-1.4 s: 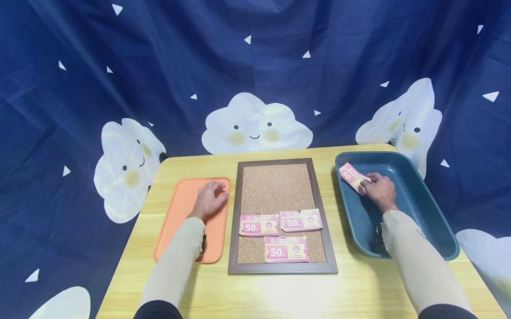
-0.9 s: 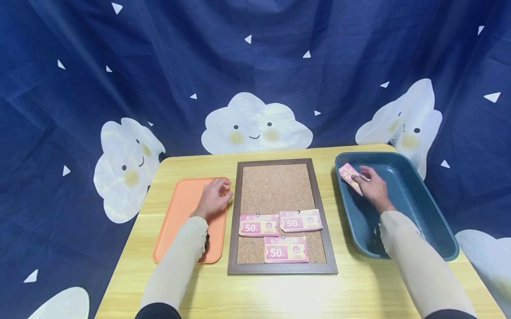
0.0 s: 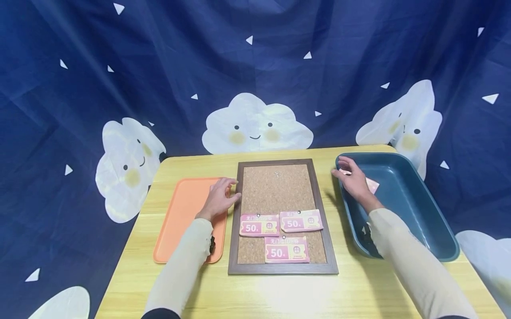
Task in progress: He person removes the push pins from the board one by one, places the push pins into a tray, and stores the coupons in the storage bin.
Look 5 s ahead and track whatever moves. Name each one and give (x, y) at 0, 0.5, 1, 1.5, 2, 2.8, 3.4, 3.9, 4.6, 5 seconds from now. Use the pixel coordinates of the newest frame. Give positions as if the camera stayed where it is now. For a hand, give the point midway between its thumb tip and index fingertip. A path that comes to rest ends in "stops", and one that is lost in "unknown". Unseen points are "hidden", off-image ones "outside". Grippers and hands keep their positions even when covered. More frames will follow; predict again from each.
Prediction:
left hand: (237, 189) (237, 190) (239, 193) (242, 196) (247, 200) (250, 208) (253, 213) (256, 217) stops
right hand: (336, 164) (328, 165) (323, 165) (311, 170) (300, 181) (283, 203) (276, 210) (272, 216) (271, 219) (270, 221)

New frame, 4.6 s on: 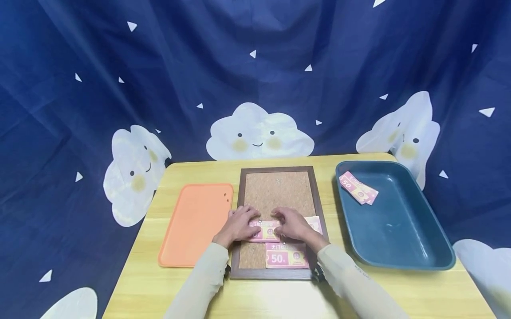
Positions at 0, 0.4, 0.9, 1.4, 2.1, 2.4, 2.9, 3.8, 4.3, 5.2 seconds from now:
pink and yellow coupon: (263, 231) (263, 231) (263, 231) (263, 231) (263, 230) (263, 229) (264, 227) (281, 216) (288, 210) (305, 201)
small push pin: (260, 222) (260, 221) (260, 220) (261, 220) (261, 220) (261, 220) (261, 217) (252, 216) (244, 216) (235, 214)
left hand: (259, 222) (259, 221) (259, 222) (258, 221) (259, 220) (258, 221) (258, 219) (249, 219) (243, 217) (233, 215)
right hand: (272, 224) (271, 226) (271, 227) (270, 229) (272, 228) (271, 227) (273, 223) (288, 211) (298, 205) (318, 195)

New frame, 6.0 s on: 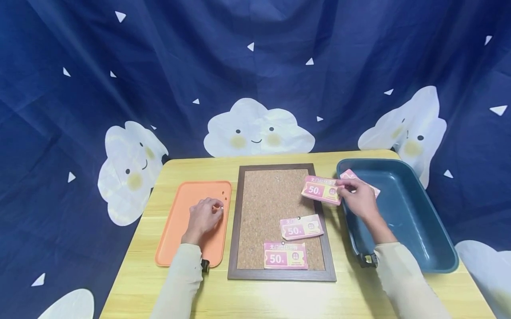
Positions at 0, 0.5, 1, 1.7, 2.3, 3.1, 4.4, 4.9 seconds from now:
pink and yellow coupon: (322, 190) (333, 182) (345, 180) (356, 179) (358, 185) stops
left hand: (220, 209) (215, 205) (214, 204) (216, 207) (217, 206) (218, 208) (226, 201) (236, 200)
right hand: (339, 186) (352, 181) (364, 181) (375, 182) (375, 189) (371, 195) (359, 181) (349, 177)

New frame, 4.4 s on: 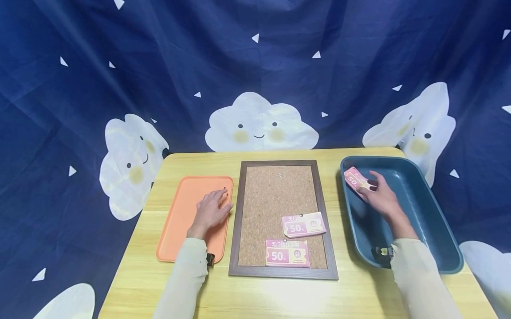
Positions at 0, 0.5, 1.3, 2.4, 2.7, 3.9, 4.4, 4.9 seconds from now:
left hand: (227, 197) (238, 197) (252, 202) (273, 215) (277, 216) (293, 219) (297, 218) (300, 216)
right hand: (364, 179) (354, 175) (331, 184) (313, 206) (313, 209) (314, 220) (315, 225) (316, 223)

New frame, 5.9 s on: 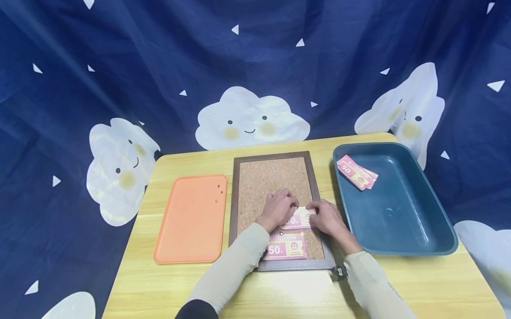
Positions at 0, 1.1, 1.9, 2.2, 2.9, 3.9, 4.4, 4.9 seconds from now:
pink and yellow coupon: (300, 217) (300, 217) (300, 217) (300, 217) (300, 216) (302, 206) (304, 199) (312, 188)
small push pin: (297, 206) (297, 206) (296, 204) (296, 204) (292, 205) (283, 201) (276, 198) (266, 194)
left hand: (296, 207) (296, 207) (296, 206) (295, 205) (292, 206) (282, 203) (275, 200) (264, 195)
right hand: (310, 214) (310, 214) (310, 213) (309, 213) (308, 210) (310, 199) (314, 193) (325, 182)

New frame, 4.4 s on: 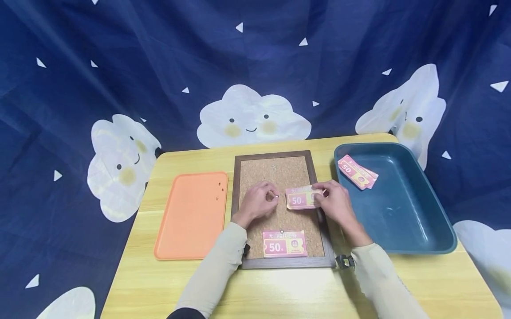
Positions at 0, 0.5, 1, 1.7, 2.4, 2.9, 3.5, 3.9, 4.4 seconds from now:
pink and yellow coupon: (305, 198) (313, 187) (320, 182) (331, 176) (340, 176) (344, 173) (349, 170) (353, 166) (361, 161)
small push pin: (277, 196) (267, 192) (258, 192) (241, 190) (229, 190) (226, 190) (222, 192) (219, 192) (217, 194)
left hand: (276, 198) (265, 193) (256, 193) (239, 189) (226, 191) (224, 191) (219, 192) stops
right hand: (315, 191) (326, 181) (332, 176) (344, 169) (354, 168) (360, 166) (365, 165) (371, 162) (379, 163)

